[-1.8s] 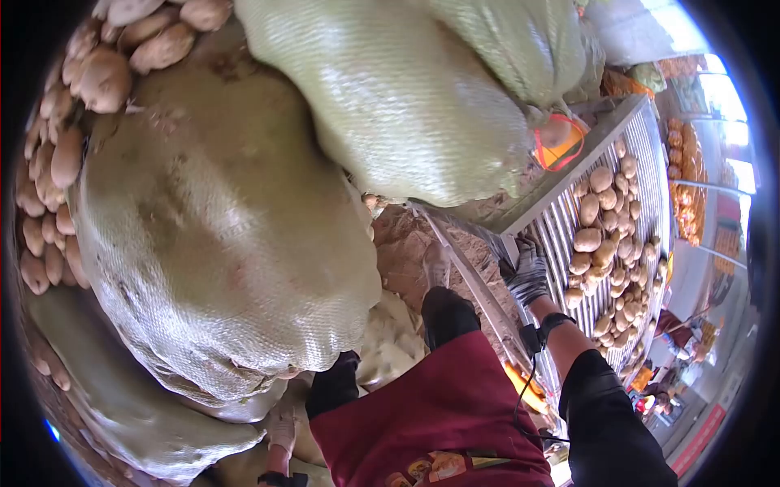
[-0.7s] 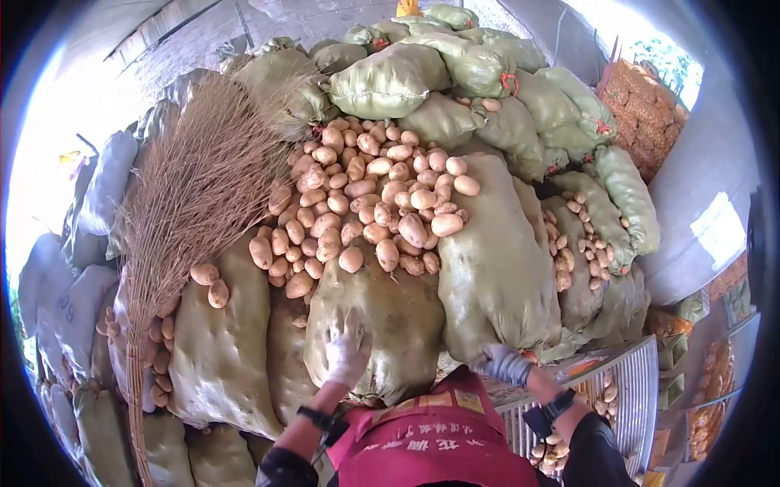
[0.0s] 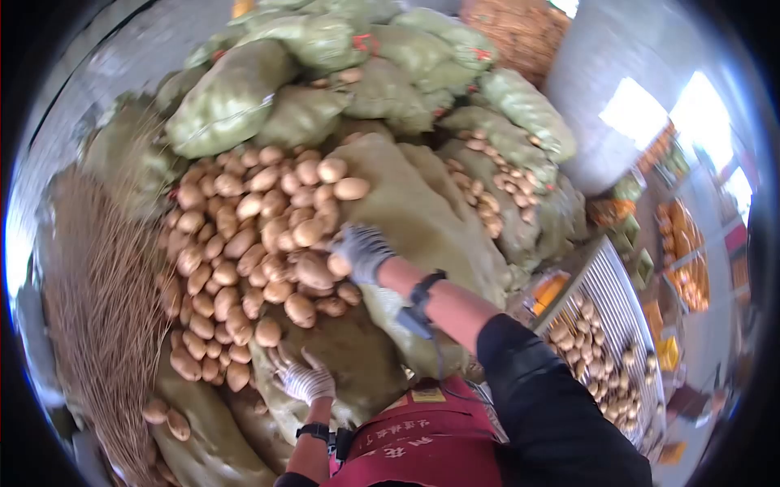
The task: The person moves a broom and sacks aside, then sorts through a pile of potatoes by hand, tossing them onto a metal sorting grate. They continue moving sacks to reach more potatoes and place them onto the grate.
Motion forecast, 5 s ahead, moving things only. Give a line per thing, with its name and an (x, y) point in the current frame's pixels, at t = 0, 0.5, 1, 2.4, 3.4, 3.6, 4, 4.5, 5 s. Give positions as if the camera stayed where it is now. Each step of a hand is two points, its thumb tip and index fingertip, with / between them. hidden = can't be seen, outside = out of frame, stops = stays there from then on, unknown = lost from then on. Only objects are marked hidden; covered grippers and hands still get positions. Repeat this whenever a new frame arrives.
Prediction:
tan potato: (340, 261) (563, 339) hidden hidden hidden hidden hidden hidden hidden
handful of potatoes: (351, 189) (351, 189) (351, 189) (543, 316) hidden hidden hidden hidden hidden
handful of potatoes: (308, 231) (308, 231) (308, 231) hidden (305, 236) (324, 244) (523, 267) hidden hidden
left hand: (302, 351)/(277, 342) (305, 346)/(277, 340) (297, 337)/(282, 347) (315, 315)/(295, 318) (300, 339)/(287, 347) (303, 339)/(282, 341) (299, 337)/(283, 338) stops
right hand: (344, 261)/(331, 249) (552, 342)/(560, 332) (484, 273)/(492, 250) (544, 313)/(539, 308) (299, 263)/(302, 216) (318, 270)/(323, 234) (513, 265)/(506, 262) (573, 294)/(580, 282) (312, 293)/(306, 246)

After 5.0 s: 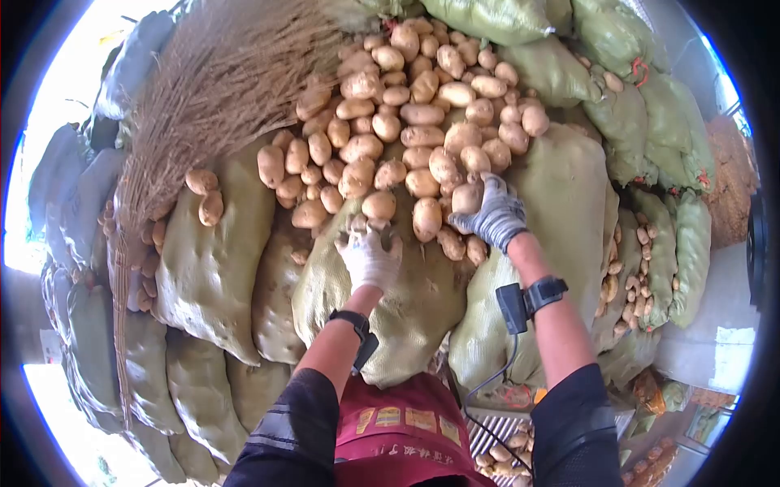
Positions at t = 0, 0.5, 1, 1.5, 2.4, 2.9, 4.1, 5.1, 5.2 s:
large pinkish potato: (467, 198) (454, 202) (514, 218) hidden hidden hidden hidden hidden hidden
handful of small potatoes: (451, 243) (451, 243) (451, 243) (451, 243) (443, 232) (448, 222) hidden hidden hidden
handful of potatoes: (379, 206) (379, 206) (379, 206) (379, 206) (379, 206) (379, 206) (379, 206) (395, 202) (396, 204)
left hand: (395, 236)/(381, 225) (397, 235)/(380, 227) (400, 239)/(382, 227) (398, 238)/(377, 231) (397, 239)/(382, 224) (397, 240)/(383, 231) (349, 259)/(335, 231) (337, 253)/(320, 230) (339, 251)/(322, 228)
right hand: (454, 217)/(484, 175) (440, 228)/(474, 187) (483, 239)/(525, 211) outside/(544, 486) (432, 242)/(455, 209) (434, 255)/(463, 206) (573, 401)/(588, 385) (391, 214)/(405, 179) (392, 218)/(408, 182)

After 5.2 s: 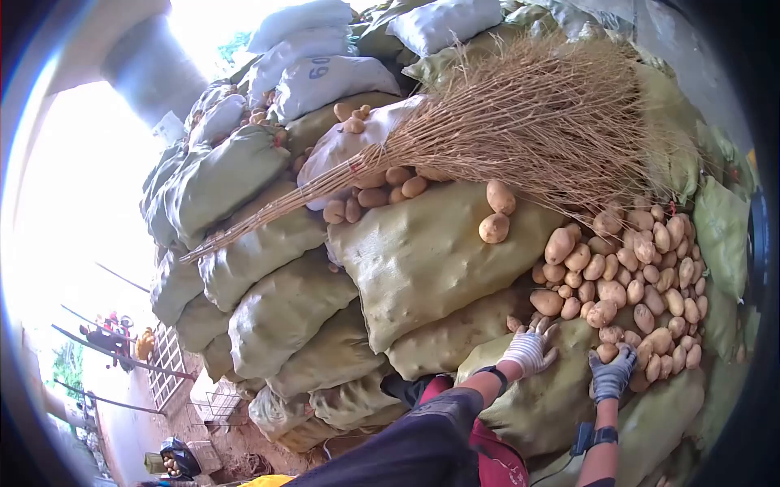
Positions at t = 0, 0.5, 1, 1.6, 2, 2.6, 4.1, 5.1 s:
straw broom: (481, 128) (481, 128) (481, 128) (481, 128) (481, 128) (481, 128) (481, 128) (431, 114)
handful of potatoes: (606, 352) (612, 369) (611, 363) (608, 370) (578, 375) (613, 435) hidden hidden
left hand: (555, 352)/(553, 323) (553, 350)/(551, 322) (555, 349)/(556, 324) (557, 349)/(558, 324) (555, 349)/(556, 324) (554, 347)/(556, 322) (552, 346)/(552, 319) (274, 222)/(284, 198)
right hand: (594, 357)/(621, 343) (598, 367)/(627, 359) (595, 363)/(626, 355) (593, 366)/(623, 361) (562, 384)/(593, 356) (638, 441)/(627, 424) (554, 376)/(571, 366) (533, 353)/(548, 351)

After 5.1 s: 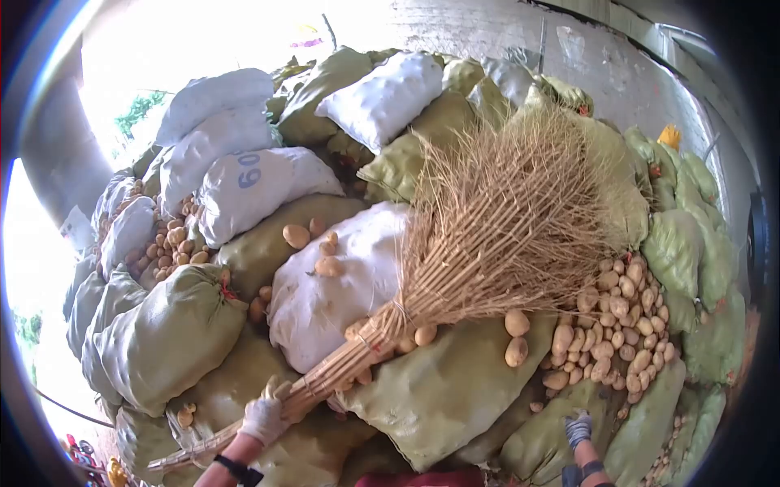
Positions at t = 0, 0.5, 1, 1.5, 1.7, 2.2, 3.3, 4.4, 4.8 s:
straw broom: (457, 268) (414, 228) (358, 177) (319, 219) stops
handful of potatoes: hidden hidden hidden (440, 305) (440, 305) (440, 305) (431, 305) (409, 336) (427, 357)

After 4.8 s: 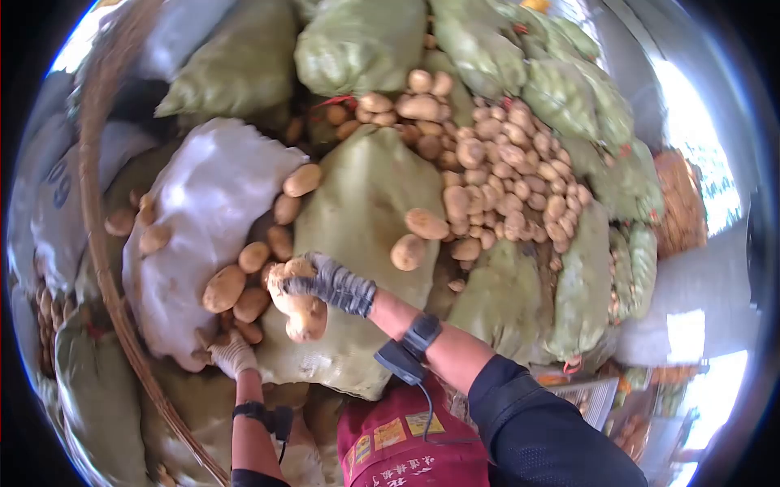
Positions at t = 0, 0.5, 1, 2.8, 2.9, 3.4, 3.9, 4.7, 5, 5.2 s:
handful of potatoes: hidden hidden hidden (249, 280) (246, 305) hidden hidden hidden hidden hidden
handful of potatoes: hidden hidden hidden hidden hidden (272, 275) (272, 275) (369, 292) (530, 405) hidden
left hand: (230, 327)/(199, 332) (234, 329)/(204, 332) (234, 332)/(196, 335) (217, 331)/(217, 335) (223, 324)/(218, 330) (235, 322)/(229, 325) (229, 323)/(205, 336) (237, 321)/(221, 329) (249, 322)/(232, 328) (236, 329)/(222, 334)
right hand: (289, 289)/(290, 274) (584, 411)/(589, 414) (274, 287)/(260, 264) (224, 322)/(218, 300) (257, 334)/(257, 299) (539, 467)/(536, 466) (359, 336)/(352, 310) (375, 302)/(358, 277) (531, 416)/(518, 411) (556, 450)/(553, 448)

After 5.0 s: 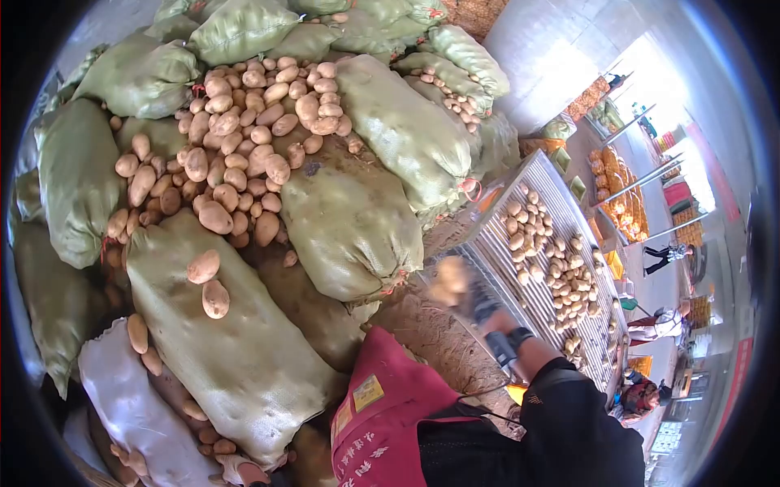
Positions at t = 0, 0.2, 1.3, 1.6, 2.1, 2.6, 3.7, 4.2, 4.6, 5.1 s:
brown potato: (195, 410) (195, 410) (205, 457) (203, 456) (199, 453) (194, 449) (229, 427) (420, 309) hidden hidden
pair of potatoes: (210, 282) (210, 282) (210, 282) (210, 282) (210, 282) (210, 282) (210, 282) (210, 282) (210, 282) (191, 285)
left hand: (221, 442)/(224, 453) (226, 452)/(229, 462) (227, 462)/(222, 479) (224, 464)/(225, 478) (231, 476)/(222, 457) (227, 464)/(234, 467) (189, 444)/(176, 436) (179, 464)/(153, 454) (177, 440)/(144, 424) (166, 426)/(139, 408)
right hand: (461, 288)/(446, 293) (539, 266)/(535, 265) (210, 451)/(197, 444) (225, 454)/(210, 450) (230, 466)/(220, 459) (203, 446)/(198, 439) (223, 421)/(219, 411) (417, 290)/(411, 298) (491, 238)/(489, 239) (212, 305)/(190, 279)

